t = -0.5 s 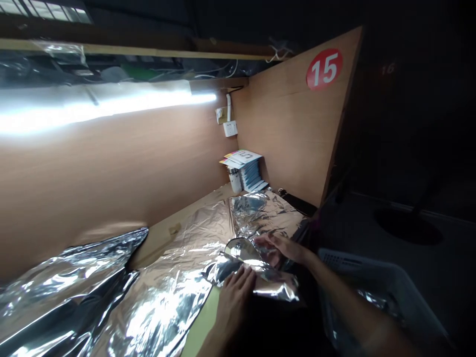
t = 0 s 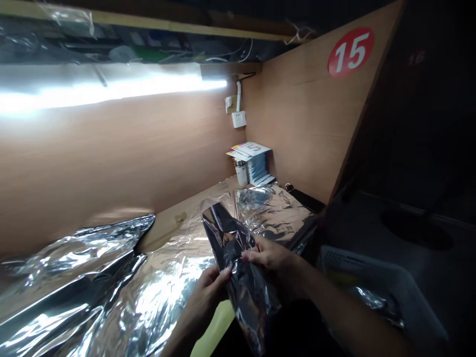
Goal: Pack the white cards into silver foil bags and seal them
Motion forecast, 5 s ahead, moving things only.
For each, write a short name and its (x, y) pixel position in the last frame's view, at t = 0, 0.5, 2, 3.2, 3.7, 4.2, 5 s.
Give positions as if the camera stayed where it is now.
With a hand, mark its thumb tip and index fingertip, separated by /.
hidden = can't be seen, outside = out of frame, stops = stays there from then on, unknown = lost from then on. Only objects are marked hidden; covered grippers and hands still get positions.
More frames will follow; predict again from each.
silver foil balloon: (239, 268) (240, 306) (194, 348) (251, 348) (247, 322) (226, 336) hidden
white card sleeve with colorful stripe: hidden hidden outside (210, 277) (212, 280) (161, 311) (207, 281)
left hand: (234, 267)/(241, 269) (220, 285)/(223, 281) outside (202, 314)/(200, 300) (228, 316)/(214, 296) (137, 347)/(170, 285) unknown
right hand: (241, 254)/(241, 253) (245, 268)/(243, 271) (205, 337)/(202, 335) (249, 326)/(253, 330) (247, 286)/(257, 282) (235, 311)/(240, 291) outside/(208, 311)

